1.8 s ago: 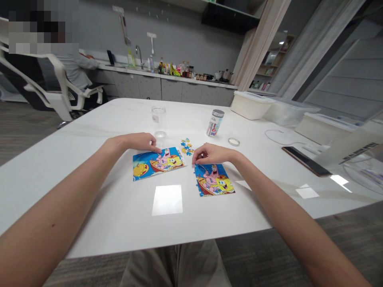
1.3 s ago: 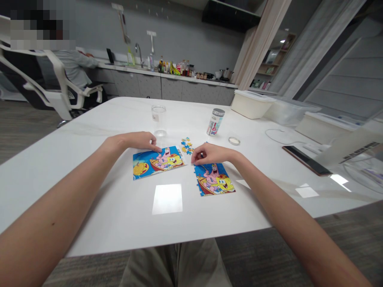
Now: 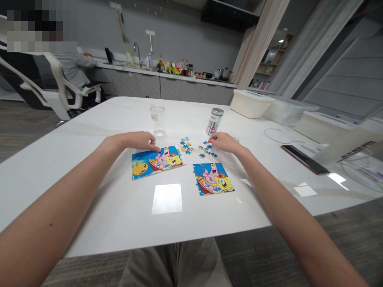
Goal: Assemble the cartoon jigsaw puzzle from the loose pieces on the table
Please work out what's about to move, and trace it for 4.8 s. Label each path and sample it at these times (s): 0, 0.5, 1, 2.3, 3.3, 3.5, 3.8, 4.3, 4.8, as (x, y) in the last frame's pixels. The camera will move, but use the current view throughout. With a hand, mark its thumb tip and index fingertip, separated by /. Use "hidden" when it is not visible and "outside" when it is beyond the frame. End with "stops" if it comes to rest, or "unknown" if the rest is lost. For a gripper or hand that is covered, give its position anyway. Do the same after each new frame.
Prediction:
blue jigsaw piece: hidden hidden hidden (206, 148) (206, 149) (206, 150) (205, 149) (192, 162) (192, 162)
right hand: (212, 141)/(209, 145) (208, 143)/(206, 142) (206, 143)/(208, 143) (211, 142)/(208, 143) (208, 148)/(205, 148) (208, 150)/(205, 150) (204, 150)/(203, 149) (194, 160)/(193, 161) (194, 159)/(191, 161)

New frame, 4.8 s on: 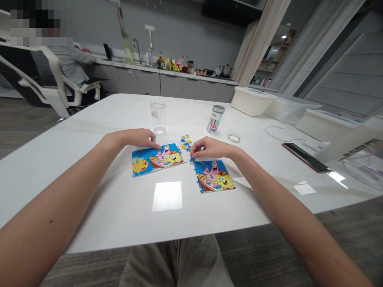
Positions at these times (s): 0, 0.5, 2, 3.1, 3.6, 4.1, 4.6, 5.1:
blue jigsaw piece: (192, 159) (203, 145) hidden hidden hidden hidden hidden hidden
blue jigsaw piece: hidden hidden (189, 143) (189, 151) (192, 159) (191, 164) stops
left hand: (161, 150)/(151, 148) (161, 150)/(152, 148) (161, 150)/(152, 148) (162, 150)/(152, 148) (162, 150)/(152, 148) (161, 150)/(151, 148) (159, 150)/(150, 148) (188, 163)/(186, 157)
right hand: (194, 157)/(192, 158) (204, 142)/(202, 144) (190, 144)/(185, 142) (191, 150)/(189, 152) (193, 158)/(190, 156) (190, 163)/(189, 164) (193, 159)/(190, 160) (205, 161)/(204, 160)

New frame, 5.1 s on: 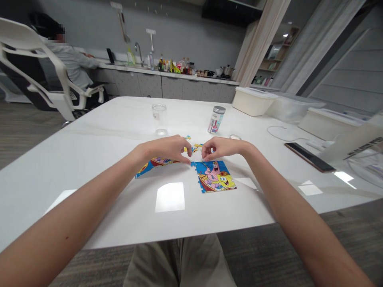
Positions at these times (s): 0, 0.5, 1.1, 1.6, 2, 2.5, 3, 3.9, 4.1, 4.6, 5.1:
blue jigsaw piece: hidden hidden hidden hidden hidden (214, 143) (212, 143) (190, 154) (188, 165) (190, 165) (163, 202)
left hand: (189, 164)/(188, 158) (194, 169)/(193, 164) (185, 159)/(175, 157) (171, 166)/(163, 156) (170, 166)/(162, 156) (170, 166)/(161, 157) (169, 166)/(160, 157) (188, 155)/(187, 156) (185, 163)/(185, 164) (185, 165)/(186, 165) (183, 162)/(185, 162)
right hand: (206, 161)/(205, 161) (204, 169)/(203, 167) (215, 143)/(213, 145) (211, 141)/(209, 141) (206, 148)/(205, 147) (218, 140)/(216, 141) (213, 146)/(212, 144) (191, 155)/(193, 153) (194, 156)/(194, 156) (197, 168)/(196, 166) (197, 169)/(197, 166)

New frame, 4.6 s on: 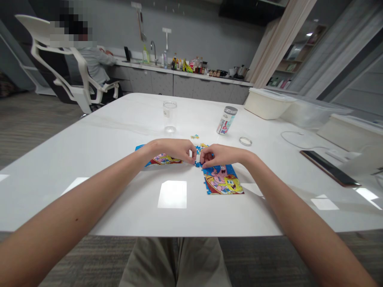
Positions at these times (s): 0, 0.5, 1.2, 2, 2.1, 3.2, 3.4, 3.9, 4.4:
blue jigsaw piece: (197, 164) (167, 198) (179, 181) (192, 164) (193, 164) (198, 165) stops
left hand: (191, 163)/(192, 164) (190, 160)/(192, 161) (160, 204)/(161, 208) (196, 161)/(192, 158) (196, 161)/(192, 158) (196, 168)/(195, 166) (195, 167)/(194, 167) (195, 167)/(195, 163) (189, 149)/(189, 154)
right hand: (203, 168)/(203, 166) (203, 169)/(204, 166) (204, 169)/(204, 166) (203, 169)/(203, 166) (203, 169)/(203, 166) (203, 168)/(203, 166) (203, 168)/(204, 166) (202, 154)/(205, 155) (220, 143)/(219, 145)

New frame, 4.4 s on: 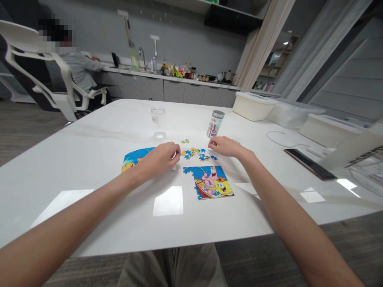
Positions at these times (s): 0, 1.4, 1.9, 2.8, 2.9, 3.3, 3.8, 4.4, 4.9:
left hand: (179, 155)/(179, 160) (183, 163)/(181, 164) (180, 169)/(179, 171) (182, 170)/(182, 170) (182, 169)/(182, 170) (183, 168)/(182, 169) (182, 168)/(181, 170) (183, 160)/(181, 160) (144, 142)/(138, 150)
right hand: (211, 146)/(210, 149) (191, 164)/(188, 166) (193, 172)/(190, 170) (192, 173)/(190, 171) (192, 173)/(190, 171) (192, 173)/(190, 170) (195, 157)/(191, 160) (197, 165)/(194, 164) (200, 150)/(196, 147)

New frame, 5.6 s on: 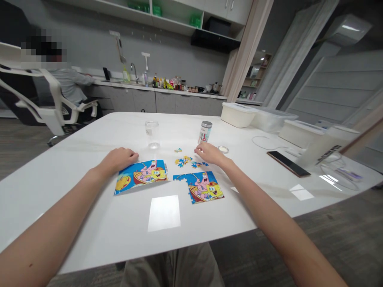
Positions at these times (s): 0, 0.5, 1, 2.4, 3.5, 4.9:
blue patterned jigsaw piece: hidden hidden (199, 161) (192, 173) (191, 173) (188, 160)
right hand: (196, 150)/(195, 153) (206, 165)/(203, 163) (202, 163)/(198, 161) (191, 175)/(192, 171) (192, 175)/(196, 169) (190, 161)/(189, 162)

